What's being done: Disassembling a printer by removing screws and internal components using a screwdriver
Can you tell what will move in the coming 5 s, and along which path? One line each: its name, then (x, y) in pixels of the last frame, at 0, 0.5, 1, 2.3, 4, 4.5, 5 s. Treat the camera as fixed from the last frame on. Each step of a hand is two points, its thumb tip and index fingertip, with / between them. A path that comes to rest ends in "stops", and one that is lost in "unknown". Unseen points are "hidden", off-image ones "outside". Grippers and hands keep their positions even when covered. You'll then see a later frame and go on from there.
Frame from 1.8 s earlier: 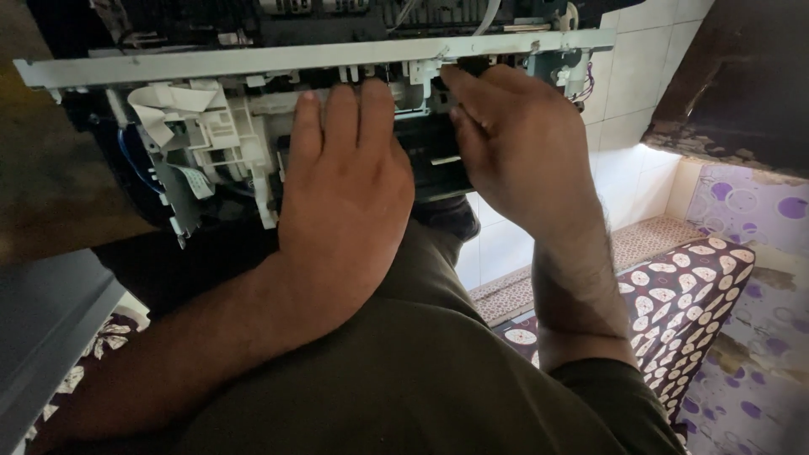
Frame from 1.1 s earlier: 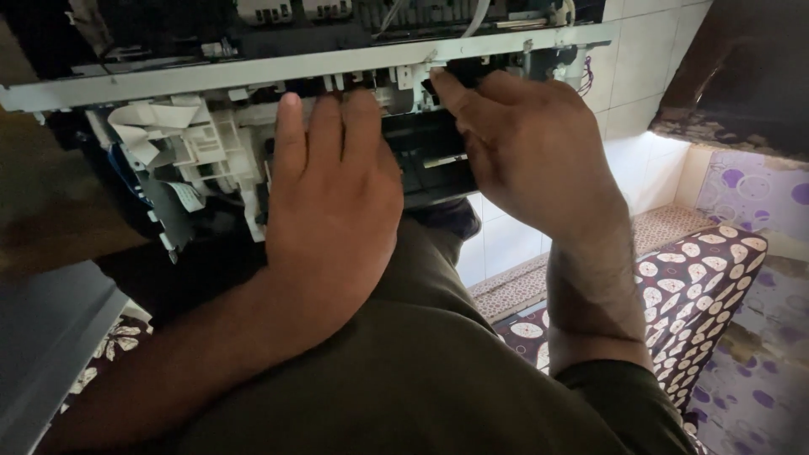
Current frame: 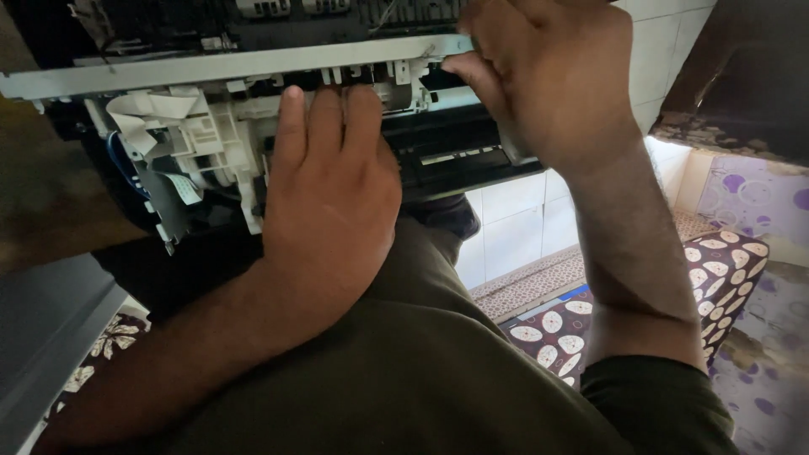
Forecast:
left hand: (367, 136)/(363, 142) (359, 141)/(362, 156) (355, 151)/(364, 158) (361, 165)/(367, 152) (175, 161)/(125, 79) outside outside
right hand: (448, 65)/(476, 38) (445, 62)/(470, 39) (414, 94)/(469, 43) (402, 87)/(465, 57) (582, 145)/(626, 87) (669, 159)/(740, 107) (649, 148)/(677, 145)

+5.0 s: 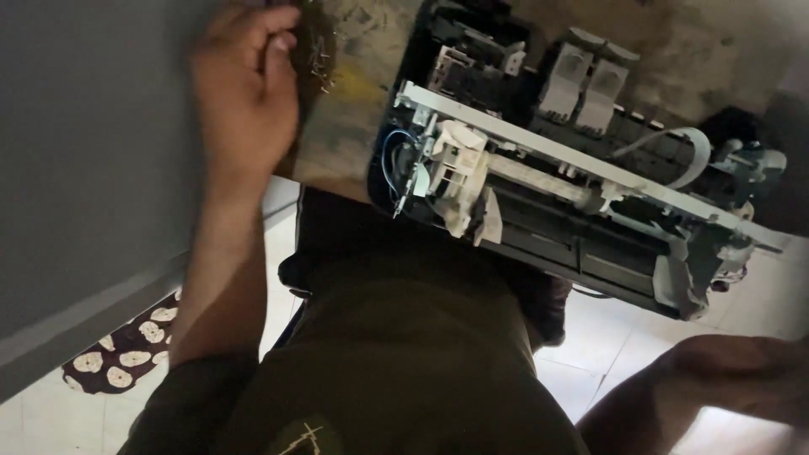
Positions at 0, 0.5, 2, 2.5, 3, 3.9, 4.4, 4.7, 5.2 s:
left hand: (270, 41)/(295, 14) (278, 37)/outside (281, 68)/(292, 30) (330, 76)/(324, 44) (345, 95)/(322, 54) (328, 98)/(309, 81) (315, 81)/(313, 95) (344, 60)/(365, 60) outside
right hand: (776, 362)/outside (677, 330)/(750, 306) unknown

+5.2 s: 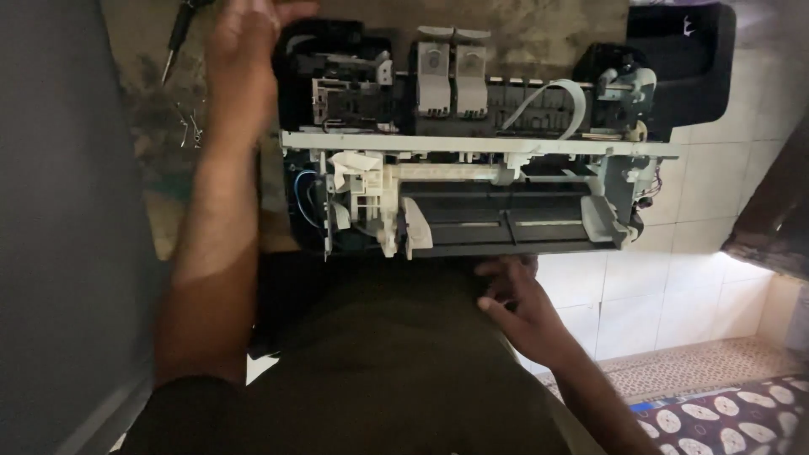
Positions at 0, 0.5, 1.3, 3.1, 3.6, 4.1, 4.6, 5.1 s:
opened printer chassis: (468, 145) (514, 171) (571, 164) hidden hidden (488, 78) stops
black and red screwdriver: (182, 23) (182, 23) (182, 23) (182, 23) (182, 23) (182, 23) outside outside
left hand: (257, 6)/(278, 28) (308, 114)/(328, 119) (419, 222)/(403, 230) (334, 222)/(335, 252) (356, 232)/(352, 238) (215, 146)/(227, 145) (230, 5)/outside outside
right hand: (484, 303)/(482, 265) (593, 300)/(549, 249) (605, 221)/(630, 194) unknown

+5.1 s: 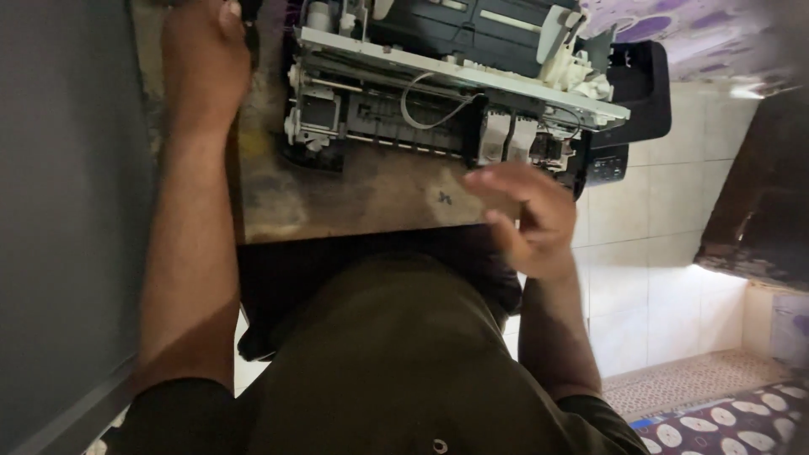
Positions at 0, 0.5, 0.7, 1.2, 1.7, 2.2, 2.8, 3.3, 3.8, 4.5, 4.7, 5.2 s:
black and red screwdriver: (249, 13) (343, 189) (384, 266) (442, 208) (442, 212) (426, 221) (416, 225) (411, 224) (391, 229) (372, 215) (367, 210) (371, 217)
left hand: (228, 4)/(236, 9) (319, 237)/(331, 251) (368, 263)/(347, 276) (347, 121)/(356, 146) (342, 126)/(351, 133) (390, 110)/(402, 118) (393, 115)/(410, 123) (401, 129)/(416, 127) (255, 150)/(247, 141) (205, 155)/(194, 137) (209, 153)/(201, 139) (202, 150)/(200, 149)
right hand: (483, 209)/(482, 181) (346, 254)/(338, 216) (373, 267)/(365, 223) (418, 222)/(422, 168) (418, 219)/(427, 165) (406, 227)/(416, 166) (398, 223)/(403, 169) (398, 226)/(402, 170) (382, 237)/(373, 181) (367, 230)/(358, 176) stops

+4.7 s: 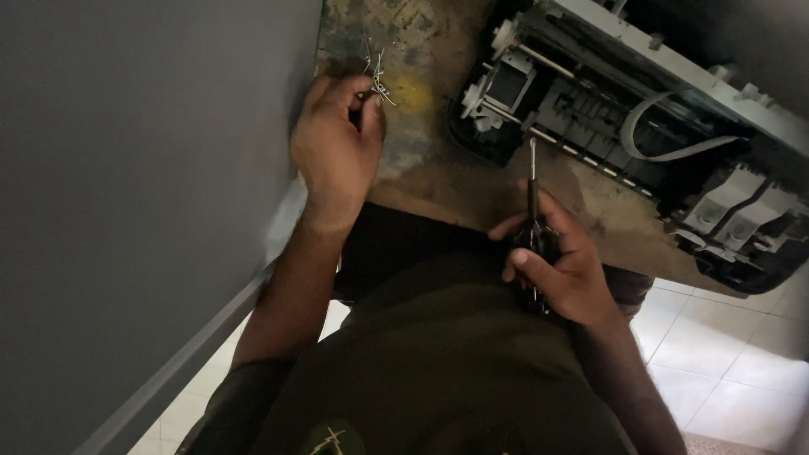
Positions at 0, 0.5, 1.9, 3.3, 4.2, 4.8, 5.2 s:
black and red screwdriver: (536, 246) (534, 251) (519, 263) (536, 273) (584, 298) (615, 303) (608, 298)
small silver screw: hidden (373, 94) (462, 159) (498, 169) (645, 175) (685, 180) (680, 174)
left hand: (372, 102)/(369, 83) (367, 98)/(366, 97) (461, 154)/(464, 150) (510, 158)/(506, 165) (657, 172)/(663, 172) (648, 160)/(669, 149) (659, 166)/outside
right hand: (516, 254)/(522, 185) (512, 259)/(521, 190) (495, 292)/(504, 212) (518, 300)/(517, 219) (598, 305)/(565, 230) (625, 313)/(603, 241) (620, 302)/(601, 232)

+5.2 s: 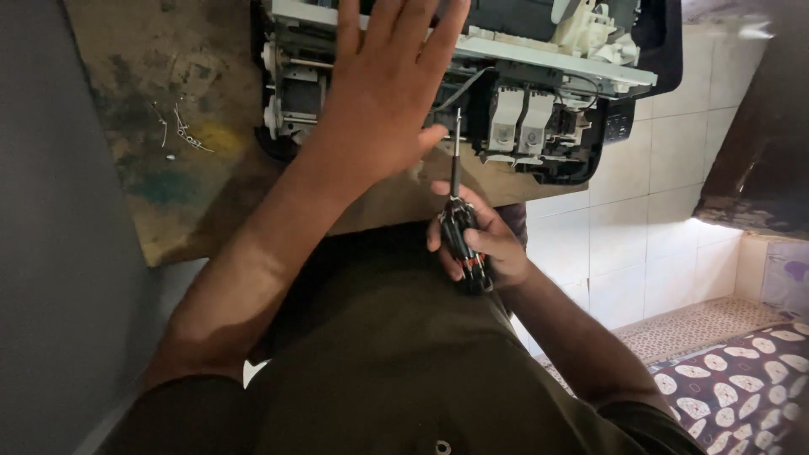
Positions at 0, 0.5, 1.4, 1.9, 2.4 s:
black and red screwdriver: (463, 236) (451, 219) (451, 199) (447, 198) (444, 197)
small silver screw: (459, 112) (443, 88) hidden hidden hidden
left hand: (444, 113)/outside (437, 42)/outside (424, 35)/(414, 40) unknown
right hand: (468, 235)/(436, 186) (444, 208)/(426, 165) (445, 181)/(424, 140) (442, 177)/(423, 136) (440, 165)/(434, 171)

